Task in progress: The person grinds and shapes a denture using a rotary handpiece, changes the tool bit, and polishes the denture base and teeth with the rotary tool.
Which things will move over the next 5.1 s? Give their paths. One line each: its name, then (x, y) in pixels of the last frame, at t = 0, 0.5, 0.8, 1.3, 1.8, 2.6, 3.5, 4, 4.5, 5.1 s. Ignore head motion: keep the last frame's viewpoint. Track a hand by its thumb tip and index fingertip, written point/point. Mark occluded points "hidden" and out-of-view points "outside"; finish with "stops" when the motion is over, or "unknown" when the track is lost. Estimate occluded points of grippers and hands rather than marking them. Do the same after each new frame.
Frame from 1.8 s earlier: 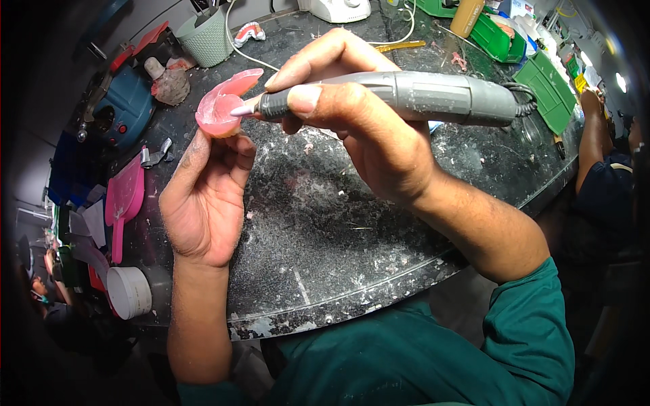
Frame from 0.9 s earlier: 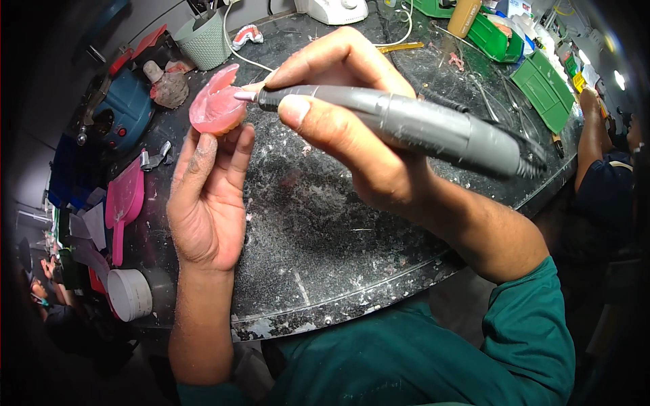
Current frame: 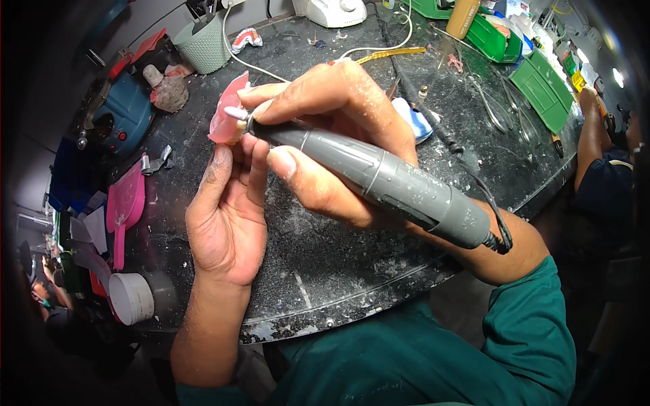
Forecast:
pink denture: (226, 115) (226, 114) (221, 114) (217, 123) (218, 124) (202, 126) (204, 131) (219, 127) stops
gray rotary handpiece: (374, 175) (385, 176) (382, 161) (371, 157) (377, 158) (385, 156) (372, 177) (374, 173) (375, 179) (382, 161)
left hand: (212, 154)/(226, 115) (210, 155)/(227, 117) (205, 160)/(216, 110) (207, 155)/(198, 107) (184, 157)/(211, 96) (198, 151)/(176, 93) (223, 154)/(173, 91) (224, 147)/(195, 99) (223, 148)/(197, 103) (230, 153)/(201, 91)
right hand: (277, 149)/(275, 107) (287, 156)/(279, 109) (269, 132)/(274, 79) (282, 129)/(259, 96) (284, 135)/(255, 102) (281, 144)/(275, 104) (278, 169)/(271, 128) (274, 163)/(270, 118) (273, 167)/(267, 121) (273, 153)/(276, 95)

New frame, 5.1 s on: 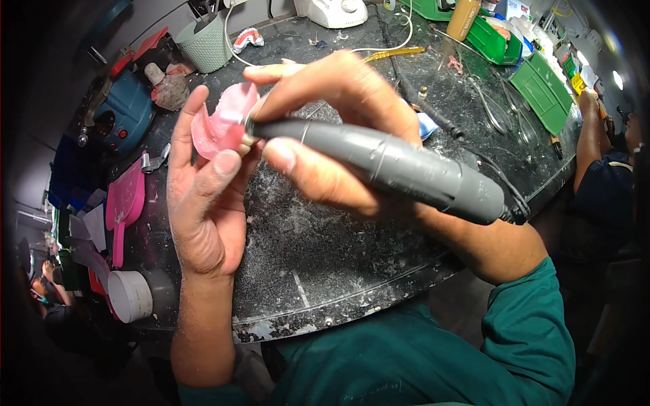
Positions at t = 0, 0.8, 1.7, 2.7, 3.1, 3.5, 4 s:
pink denture: (221, 125) (225, 125) (224, 127) (236, 123) (237, 120) (231, 118) (227, 117)
gray rotary handpiece: (379, 159) (385, 131) (378, 171) (345, 216) (347, 216) (354, 214) (363, 201)
left hand: (229, 152)/(200, 90) (210, 145)/(201, 100) (230, 156)/(203, 118) (243, 168)/(218, 134) (241, 169)/(220, 135) (234, 164)/(217, 132) (229, 157)/(219, 128)
right hand: (271, 151)/(275, 94) (293, 113)/(279, 75) (269, 153)/(276, 106) (264, 215)/(234, 168) (262, 213)/(238, 162) (266, 205)/(249, 153) (272, 195)/(253, 150)

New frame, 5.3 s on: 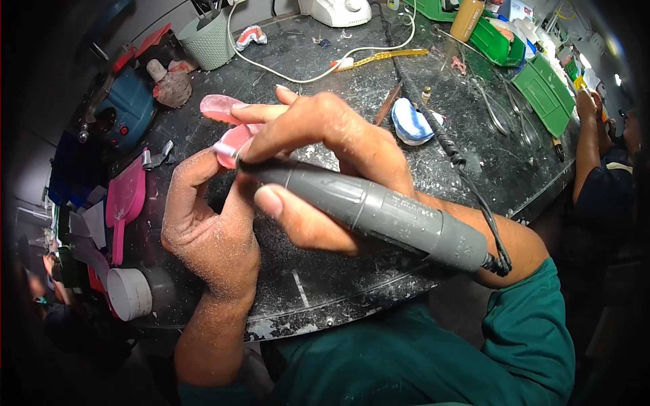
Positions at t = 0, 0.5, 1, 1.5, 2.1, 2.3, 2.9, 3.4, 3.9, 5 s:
pink denture: (232, 130) (231, 130) (232, 122) (232, 118) (231, 116) (232, 116) (232, 117) (232, 117) (233, 142) (223, 119)
gray rotary handpiece: (364, 205) (364, 205) (366, 200) (363, 212) (365, 214) (362, 212) (375, 188) (374, 182) (379, 126) (387, 130)
left hand: (249, 170)/(227, 149) (247, 168)/(227, 150) (247, 166)/(227, 145) (240, 164)/(222, 136) (227, 161)/(216, 131) (227, 164)/(218, 129) (231, 156)/(212, 125) (223, 154)/(205, 120) (189, 140)/(217, 99) (210, 138)/(206, 95)
right hand: (265, 205)/(258, 148) (273, 205)/(257, 152) (272, 199)/(263, 149) (272, 195)/(261, 150) (272, 216)/(253, 171) (273, 219)/(254, 177) (283, 179)/(272, 138) (281, 176)/(274, 134) (277, 98)/(294, 46) (285, 114)/(291, 83)

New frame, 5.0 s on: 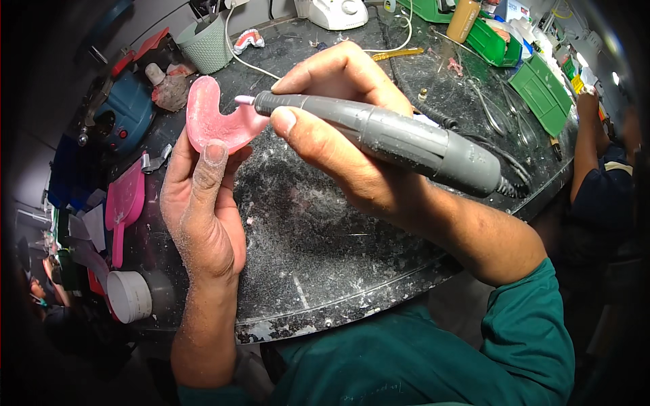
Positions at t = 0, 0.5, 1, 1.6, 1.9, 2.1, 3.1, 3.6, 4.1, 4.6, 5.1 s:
pink denture: (220, 124) (218, 124) (218, 126) (215, 127) (212, 131) (213, 135) (225, 160) (219, 151) stops
gray rotary handpiece: (381, 133) (381, 141) (386, 136) (379, 151) (373, 168) (366, 172) (362, 178) (368, 181) (368, 183) (381, 175) (384, 177)
left hand: (207, 142)/(204, 100) (219, 146)/(196, 98) (233, 152)/(195, 101) (234, 152)/(195, 114) (237, 156)/(193, 117) (239, 163)/(193, 122) (250, 159)/(221, 109) (242, 153)/(211, 109) (239, 154)/(209, 108) (240, 156)/(211, 109) (239, 151)/(216, 108)
right hand: (280, 118)/(286, 88) (280, 132)/(290, 106) (291, 128)/(286, 102) (275, 141)/(283, 100) (270, 157)/(283, 107) (263, 167)/(272, 114) (265, 166)/(268, 111) (266, 167)/(268, 110) (265, 170)/(267, 118) (269, 165)/(273, 111) (274, 173)/(277, 118)

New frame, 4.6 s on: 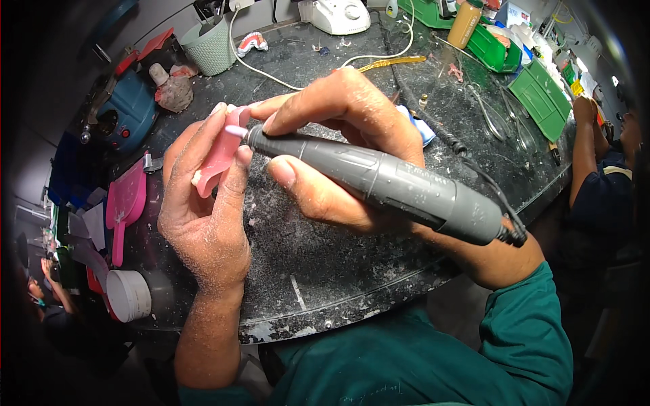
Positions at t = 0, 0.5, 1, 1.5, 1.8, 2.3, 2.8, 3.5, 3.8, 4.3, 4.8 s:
pink denture: (220, 152) (220, 154) (244, 159) (254, 143) (227, 133) (248, 136) (237, 143) (228, 133) (228, 135) (239, 126) (244, 127)
gray rotary handpiece: (378, 178) (381, 180) (365, 166) (387, 146) (370, 179) (357, 208) (355, 200) (362, 202) (360, 195) (356, 204) (347, 203)
left hand: (242, 159)/(214, 113) (241, 154)/(220, 112) (273, 167)/(234, 111) (251, 155)/(221, 119) (223, 154)/(199, 122) (228, 162)/(209, 136) (228, 162)/(216, 140) (221, 157)/(201, 134) (220, 156)/(201, 135) (234, 162)/(219, 150) (235, 169)/(220, 152)
right hand: (271, 168)/(276, 117) (276, 176)/(279, 123) (264, 137)/(277, 94) (288, 134)/(265, 96) (272, 172)/(274, 132) (272, 202)/(252, 164) (268, 189)/(262, 158) (270, 195)/(264, 157) (274, 189)/(264, 153) (267, 188)/(263, 151) (268, 197)/(253, 165)

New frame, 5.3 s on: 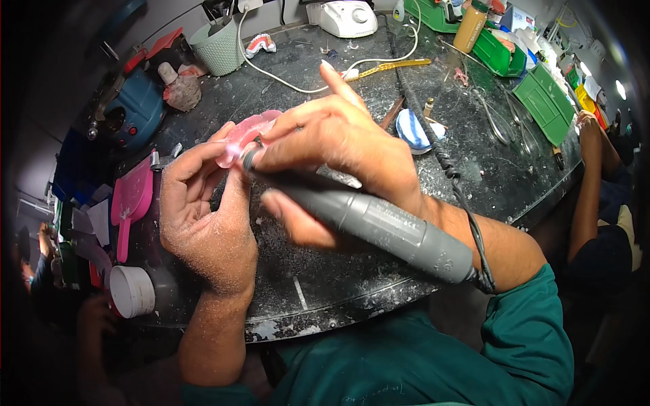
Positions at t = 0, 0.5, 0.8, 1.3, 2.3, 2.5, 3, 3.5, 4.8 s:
pink denture: (247, 132) (255, 136) (266, 146) (247, 181) (202, 202) (208, 202) (213, 198) (212, 196) (276, 148)
gray rotary handpiece: (364, 215) (397, 150) (378, 118) (385, 137) (386, 164) (387, 166) (387, 163) (384, 170) (382, 152)
left hand: (245, 157)/(221, 138) (239, 152)/(198, 122) (269, 165)/(242, 108) (218, 157)/(271, 143) (191, 161)/(235, 177) (198, 160)/(241, 165) (201, 167)/(241, 163) (191, 179)/(227, 150) (227, 136)/(261, 114)
right hand: (278, 206)/(263, 165) (294, 115)/(300, 73) (293, 125)/(293, 98) (306, 135)/(289, 81) (309, 186)/(294, 152) (306, 188)/(291, 154) (301, 188)/(289, 159) (295, 206)/(284, 173) (297, 119)/(301, 78)

